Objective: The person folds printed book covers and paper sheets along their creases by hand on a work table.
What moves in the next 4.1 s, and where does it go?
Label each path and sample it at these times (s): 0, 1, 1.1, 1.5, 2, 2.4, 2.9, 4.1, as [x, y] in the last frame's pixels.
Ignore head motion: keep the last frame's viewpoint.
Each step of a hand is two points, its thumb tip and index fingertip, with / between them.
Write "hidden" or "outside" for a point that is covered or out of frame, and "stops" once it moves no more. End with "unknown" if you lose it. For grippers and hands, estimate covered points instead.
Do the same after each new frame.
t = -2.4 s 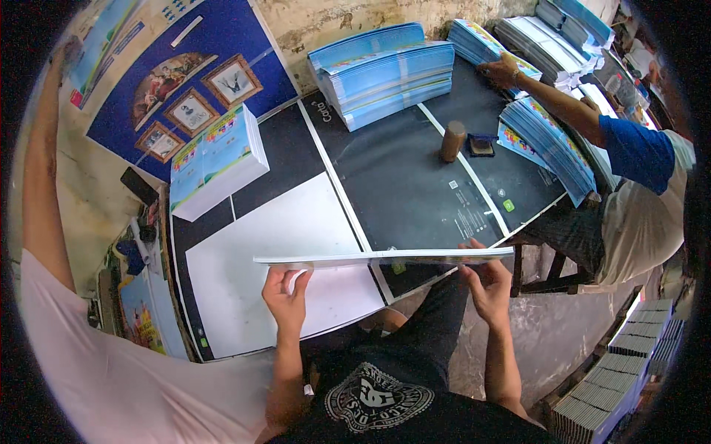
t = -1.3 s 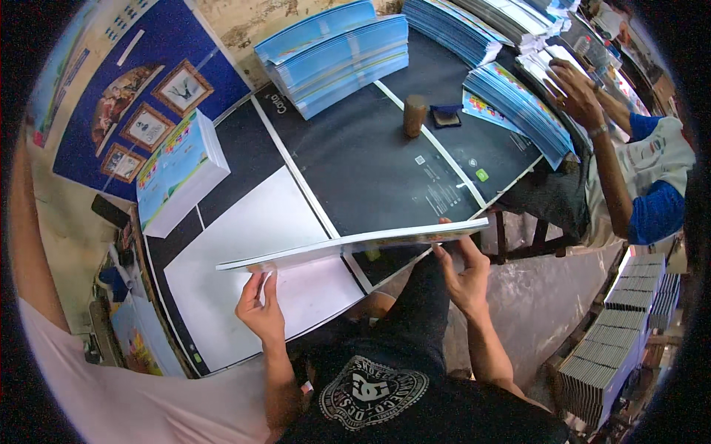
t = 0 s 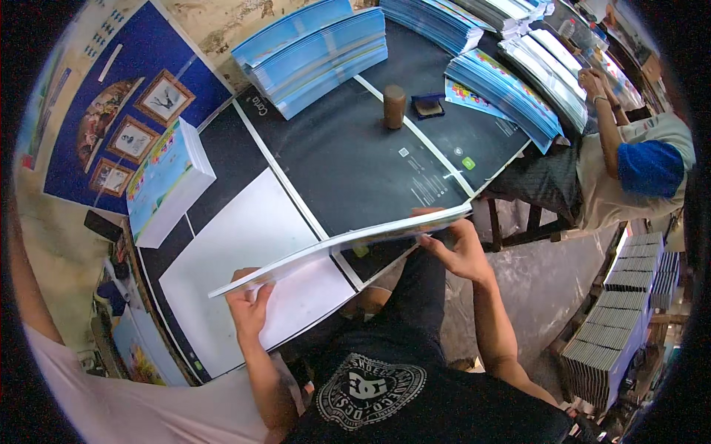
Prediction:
stack of colorful printed book covers: [342, 243] [340, 204] [338, 209] [341, 209] [339, 204] [340, 205] [335, 206] [329, 207]
left hand: [270, 284]/[261, 275] [286, 225]/[282, 224] [282, 227]/[274, 228] [204, 385]/[197, 242] outside outside outside [300, 185]/[266, 144]
right hand: [424, 238]/[417, 220] [398, 185]/[404, 186] [389, 185]/[395, 186] [383, 185]/[389, 183] [390, 184]/[395, 184] [384, 182]/[388, 184] [385, 186]/[390, 187] [379, 184]/[389, 189]

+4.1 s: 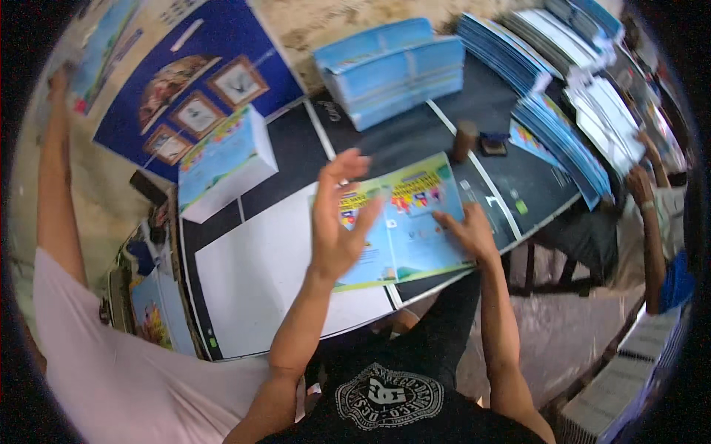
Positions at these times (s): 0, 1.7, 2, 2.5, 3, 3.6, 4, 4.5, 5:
stack of colorful printed book covers: [389, 225] [372, 244] [376, 247] [385, 242] [373, 247] [372, 242] stops
left hand: [382, 201]/[355, 155] [302, 257]/[287, 237] [300, 267]/[286, 250] unknown
right hand: [441, 215]/[447, 221] [445, 254]/[445, 242] [444, 260]/[447, 247] [441, 262]/[449, 244] [441, 263]/[449, 243] [440, 256]/[446, 246] [440, 256]/[449, 239] [440, 256]/[451, 237] [441, 255]/[449, 244]

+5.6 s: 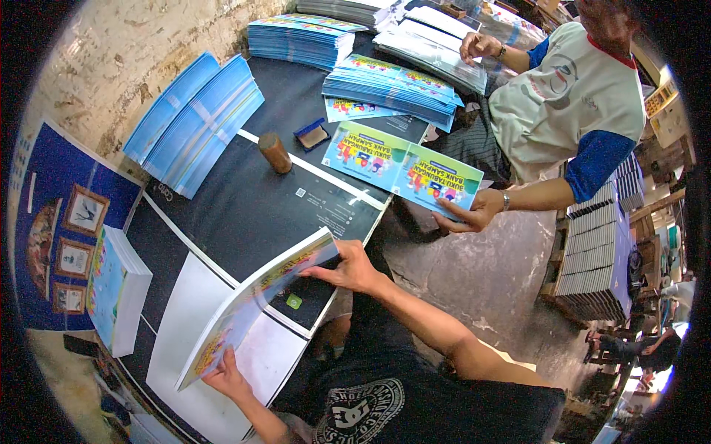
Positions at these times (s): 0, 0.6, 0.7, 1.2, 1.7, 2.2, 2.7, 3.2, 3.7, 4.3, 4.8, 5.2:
stack of colorful printed book covers: [249, 300] [249, 301] [249, 302] [247, 303] [251, 304] [243, 295] [253, 264] [177, 217] [182, 206] stops
left hand: [227, 348]/[205, 340] [227, 346]/[203, 338] [226, 345]/[202, 338] [226, 341]/[206, 338] [226, 343]/[210, 334] [223, 336]/[206, 330] [229, 319]/[210, 315] [173, 268]/[171, 268] [175, 260]/[173, 260] [173, 261]/[171, 260] [172, 261]/[169, 260] [172, 263]/[165, 269]
right hand: [307, 273]/[308, 252] [308, 274]/[308, 254] [308, 274]/[308, 254] [309, 275]/[309, 262] [312, 273]/[296, 245] [310, 271]/[298, 262] [318, 233]/[319, 209] [225, 199]/[222, 193] [230, 196]/[236, 185] stops

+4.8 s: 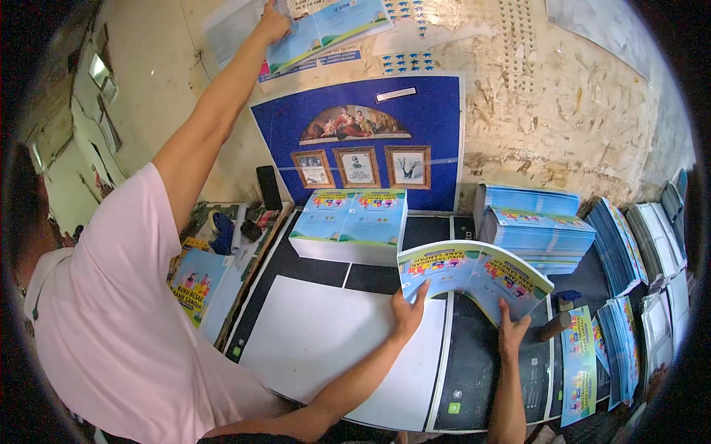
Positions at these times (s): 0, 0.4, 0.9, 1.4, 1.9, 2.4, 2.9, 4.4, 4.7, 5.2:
left hand: [426, 284]/[423, 278] [425, 285]/[413, 277] [422, 285]/[402, 276] [422, 286]/[404, 277] [422, 287]/[401, 275] [423, 287]/[403, 276] [422, 287]/[396, 274] [427, 287]/[402, 272] [427, 288]/[407, 278] [436, 290]/[431, 281]
right hand: [500, 303]/[508, 299] [502, 303]/[509, 300] [501, 302]/[507, 303] [506, 303]/[514, 301] [523, 303]/[533, 296] [517, 307]/[530, 298] [520, 304]/[538, 294] [517, 310]/[527, 300] [512, 305]/[518, 297] [517, 306]/[520, 304]

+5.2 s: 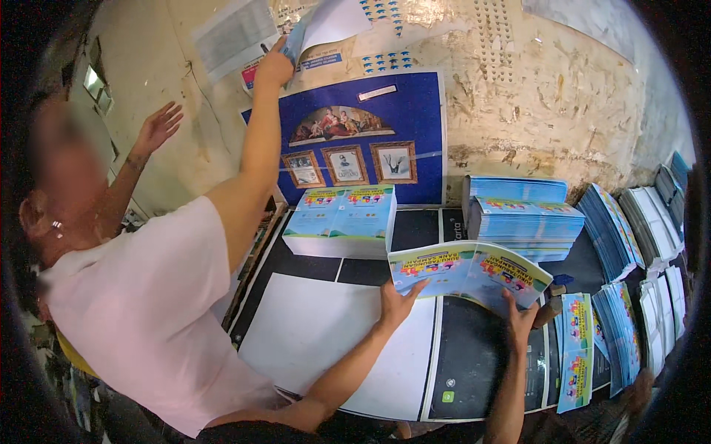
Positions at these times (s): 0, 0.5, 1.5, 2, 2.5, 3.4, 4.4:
stack of colorful printed book covers: [469, 270] [469, 264] [446, 320] [400, 309] stops
left hand: [424, 281]/[419, 272] [424, 279]/[420, 274] [395, 292]/[392, 292] [376, 280]/[374, 287] [375, 277]/[373, 282] stops
right hand: [507, 294]/[510, 292] [506, 293]/[508, 288] [508, 316]/[517, 312] [484, 213]/[500, 189] [292, 41]/[293, 21] [279, 32]/[295, 28] [278, 23]/[285, 21]

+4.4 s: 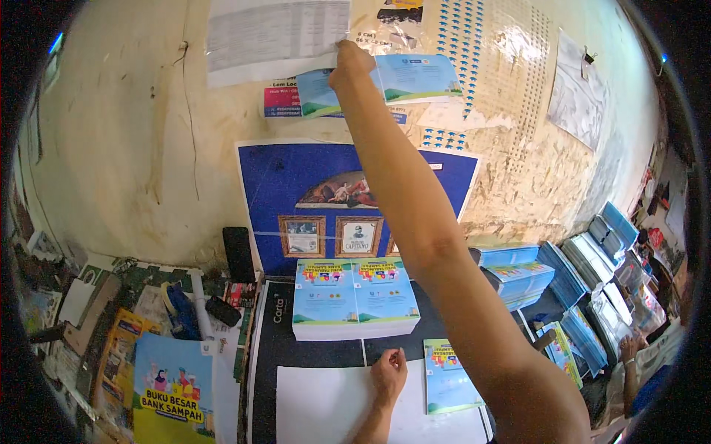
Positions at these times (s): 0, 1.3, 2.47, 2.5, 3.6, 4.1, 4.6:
white paper sheet with a printed table: [279, 37] [276, 35] [255, 32] [253, 31] [131, 103] [83, 331] hidden
left hand: [403, 351]/[398, 353] [404, 349]/[399, 352] [405, 348]/[402, 352] [404, 348]/[401, 351] [407, 348]/[403, 352] [421, 347]/[417, 351] [182, 402]/[221, 395]
right hand: [342, 42]/[344, 43] [336, 28]/[342, 29] outside/[329, 7] outside/[327, 7] [168, 36]/[195, 52] [42, 131]/[78, 64] unknown

